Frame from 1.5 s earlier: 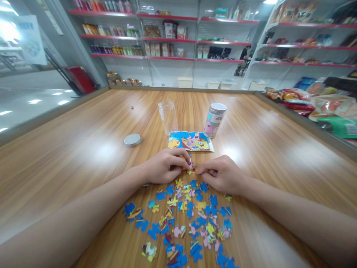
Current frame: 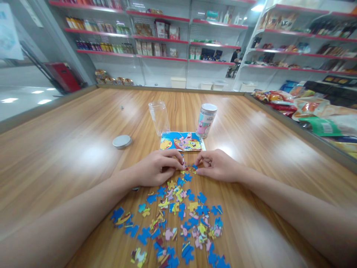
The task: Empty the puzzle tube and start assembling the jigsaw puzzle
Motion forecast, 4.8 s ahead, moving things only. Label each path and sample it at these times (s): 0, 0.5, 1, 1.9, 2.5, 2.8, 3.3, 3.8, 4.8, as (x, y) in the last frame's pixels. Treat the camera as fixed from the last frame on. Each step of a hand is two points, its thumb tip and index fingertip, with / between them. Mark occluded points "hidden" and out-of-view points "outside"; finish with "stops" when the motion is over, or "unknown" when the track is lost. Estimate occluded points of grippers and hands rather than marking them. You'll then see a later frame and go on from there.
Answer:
left hand: (175, 169)/(186, 172) (175, 169)/(188, 171) (176, 169)/(188, 171) (176, 169)/(189, 171) (176, 169)/(188, 171) (176, 169)/(188, 170) (176, 169)/(189, 170) (178, 166)/(183, 165) (178, 167)/(184, 167)
right hand: (197, 173)/(198, 167) (197, 171)/(198, 167) (197, 169)/(194, 164) stops

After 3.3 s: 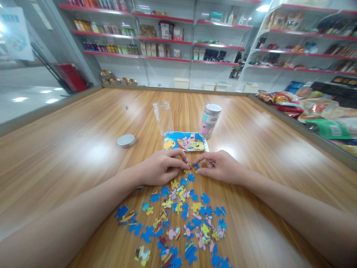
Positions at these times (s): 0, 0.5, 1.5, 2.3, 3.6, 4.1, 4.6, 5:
left hand: (179, 169)/(192, 171) (182, 166)/(187, 166) (181, 167)/(188, 168) stops

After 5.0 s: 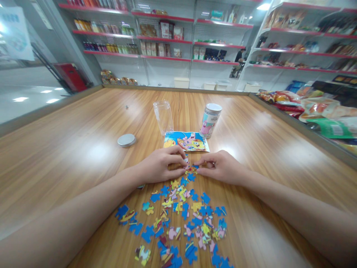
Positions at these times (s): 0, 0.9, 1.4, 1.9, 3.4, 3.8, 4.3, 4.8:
left hand: (185, 171)/(188, 168) (184, 171)/(191, 158) (185, 169)/(191, 152) (179, 168)/(183, 171) (178, 170)/(182, 173) (178, 169)/(182, 173) (184, 184)/(193, 187) (183, 184)/(192, 188)
right hand: (198, 170)/(197, 167) (198, 170)/(197, 166) (198, 169)/(197, 167) (200, 178)/(194, 178) (203, 186)/(205, 185) (205, 186)/(199, 183) (202, 188)/(201, 183) (201, 189)/(204, 185)

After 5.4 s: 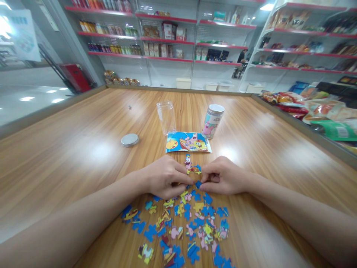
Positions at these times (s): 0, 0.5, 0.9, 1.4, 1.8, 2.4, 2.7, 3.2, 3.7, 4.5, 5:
left hand: (184, 184)/(192, 189) (184, 184)/(192, 188) (188, 192)/(197, 195) (188, 193)/(197, 196) (188, 191)/(199, 197) (185, 191)/(197, 198) (186, 193)/(196, 197) (186, 192)/(197, 198) (187, 191)/(198, 198) (184, 184)/(183, 190) (187, 208)/(170, 195)

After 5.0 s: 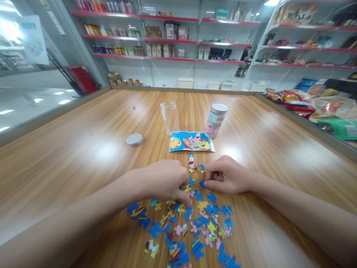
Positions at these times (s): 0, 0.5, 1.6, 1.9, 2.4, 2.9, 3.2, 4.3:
left hand: (190, 206)/(174, 194) (185, 191)/(176, 187) (176, 192)/(162, 184) (171, 202)/(160, 188) (171, 202)/(159, 188) (171, 200)/(159, 186) (171, 201)/(159, 187) (167, 211)/(164, 203)
right hand: (206, 186)/(212, 184) (202, 192)/(199, 187) (199, 213)/(197, 210) (199, 207)/(196, 205) (204, 188)/(204, 191) (207, 187)/(220, 192) (209, 191)/(215, 197) (209, 197)/(202, 198)

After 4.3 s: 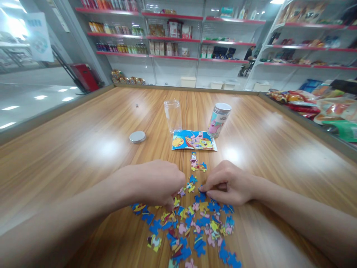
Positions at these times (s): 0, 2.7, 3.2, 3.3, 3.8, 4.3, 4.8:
yellow and white puzzle piece: (156, 242) (150, 180) stops
left hand: (170, 208)/(167, 200) (154, 170)/(135, 171) (172, 151)/(154, 155) (172, 148)/(157, 154) (173, 146)/(159, 153) (174, 147)/(161, 153) (174, 150)/(160, 156)

